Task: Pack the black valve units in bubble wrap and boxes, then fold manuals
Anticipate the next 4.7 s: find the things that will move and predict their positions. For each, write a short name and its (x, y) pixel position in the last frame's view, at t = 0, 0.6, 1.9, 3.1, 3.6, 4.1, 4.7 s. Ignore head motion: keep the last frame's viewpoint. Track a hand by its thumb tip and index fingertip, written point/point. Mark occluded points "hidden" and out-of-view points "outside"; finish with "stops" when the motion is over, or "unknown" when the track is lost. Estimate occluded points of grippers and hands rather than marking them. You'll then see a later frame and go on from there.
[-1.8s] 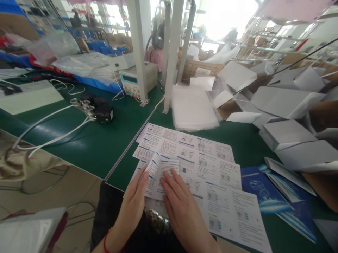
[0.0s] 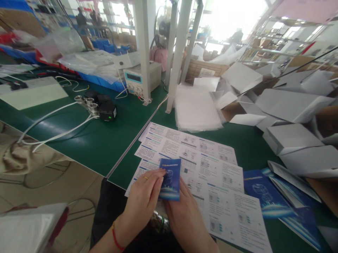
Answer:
blue-covered folded manual: (169, 179) (170, 179) (171, 179) (169, 189) (170, 192) outside (303, 181)
left hand: (158, 180)/(168, 175) (167, 185)/(175, 175) (166, 184)/(176, 176) (155, 176)/(160, 180) (159, 175)/(160, 173) (159, 177)/(159, 177) (159, 178)/(161, 180)
right hand: (167, 194)/(159, 176) (189, 191)/(182, 179) (190, 198)/(177, 187) (173, 216)/(169, 203) (174, 213)/(167, 198) outside (314, 205)/(305, 194)

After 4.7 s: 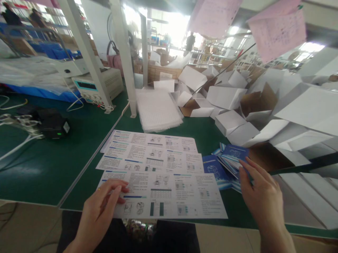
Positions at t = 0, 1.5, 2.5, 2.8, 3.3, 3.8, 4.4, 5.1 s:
blue-covered fold-out manual sheet: (161, 194) (162, 196) (166, 200) (167, 200) (167, 201) (167, 201) (166, 200) (171, 199)
left hand: (120, 187)/(125, 189) (96, 195)/(100, 183) (134, 199)/(140, 192) (132, 197)/(138, 190) (133, 197)/(139, 189) (133, 200)/(139, 190) (121, 197)/(127, 202) (142, 197)/(154, 190)
right hand: (241, 170)/(238, 163) (165, 204)/(159, 191) (144, 199)/(137, 191) (141, 203)/(134, 199) (141, 202)/(134, 202) (144, 203)/(133, 201) (144, 198)/(134, 201) (155, 205)/(140, 208)

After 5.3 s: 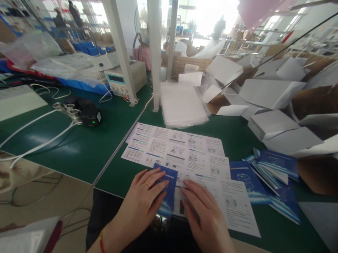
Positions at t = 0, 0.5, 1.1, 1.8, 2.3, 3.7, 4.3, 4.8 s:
blue-covered fold-out manual sheet: (194, 198) (191, 187) (188, 186) (188, 186) (189, 185) (186, 187) (183, 183) (183, 196)
left hand: (162, 191)/(170, 183) (154, 193)/(170, 183) (156, 190)/(163, 175) (158, 189)/(164, 174) (158, 190)/(164, 175) (139, 185)/(148, 175) (132, 198)/(142, 195) (144, 182)/(151, 169)
right hand: (187, 200)/(179, 191) (184, 193)/(170, 179) (178, 194)/(167, 180) (177, 195)/(168, 179) (178, 194)/(168, 179) (173, 195)/(159, 189) (174, 198)/(159, 190) (176, 197)/(159, 190)

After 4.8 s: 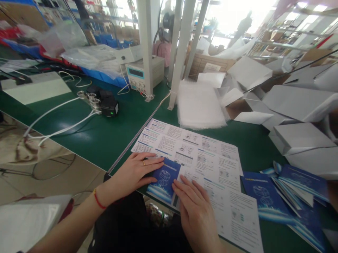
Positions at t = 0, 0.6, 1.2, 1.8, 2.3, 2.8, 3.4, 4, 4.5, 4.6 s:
blue-covered fold-out manual sheet: (194, 197) (196, 201) (201, 205) (184, 196) (179, 187) (169, 182) (169, 182) (169, 182) (175, 185) (176, 185)
left hand: (156, 177)/(163, 165) (153, 201)/(167, 164) (160, 198)/(169, 181) (163, 198)/(168, 183) (158, 184)/(163, 170) (146, 177)/(150, 171) (146, 177)/(150, 173) (148, 178)/(152, 173) (161, 192)/(168, 177) (159, 185)/(169, 178)

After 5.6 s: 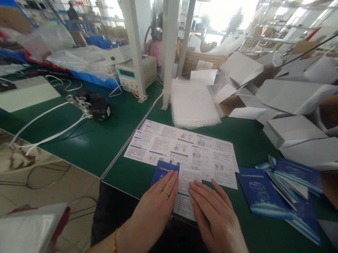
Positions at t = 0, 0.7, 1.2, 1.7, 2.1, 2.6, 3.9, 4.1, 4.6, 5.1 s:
blue-covered fold-out manual sheet: (177, 189) (176, 188) (177, 189) (177, 189) (178, 189) (178, 189) (164, 186) (159, 186) (155, 184) (154, 183)
left hand: (165, 195)/(180, 182) (177, 201)/(194, 190) (172, 197)/(187, 184) (168, 196)/(187, 185) (165, 191)/(172, 179) (170, 207)/(165, 182) (147, 182)/(151, 180) (146, 184)/(151, 180) (142, 184)/(146, 181) (141, 184)/(145, 178)
right hand: (197, 200)/(186, 194) (206, 187)/(198, 177) (210, 224)/(197, 213) (210, 208)/(197, 195) (211, 229)/(210, 211) (201, 207)/(201, 203) (164, 201)/(171, 176) (163, 199)/(163, 176) (159, 195)/(162, 176) (160, 192)/(159, 173)

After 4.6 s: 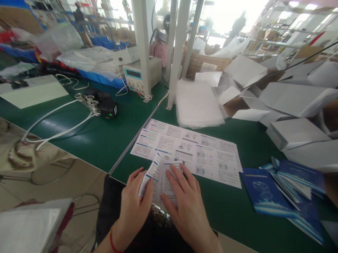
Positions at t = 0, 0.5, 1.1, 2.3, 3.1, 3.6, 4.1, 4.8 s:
blue-covered fold-out manual sheet: (162, 180) (161, 179) (161, 181) (168, 181) (172, 181) stops
left hand: (150, 179)/(153, 176) (148, 179)/(152, 174) (148, 180)/(152, 176) (157, 184)/(163, 173) (168, 178)/(172, 172) (166, 179)/(177, 170) (167, 178)/(177, 170) (169, 177)/(177, 170)
right hand: (165, 190)/(168, 173) (166, 187)/(165, 170) (165, 188)/(164, 170) (163, 189)/(163, 169) (182, 185)/(174, 172) (191, 182)/(179, 169) (197, 183)/(181, 167) (201, 181)/(181, 168)

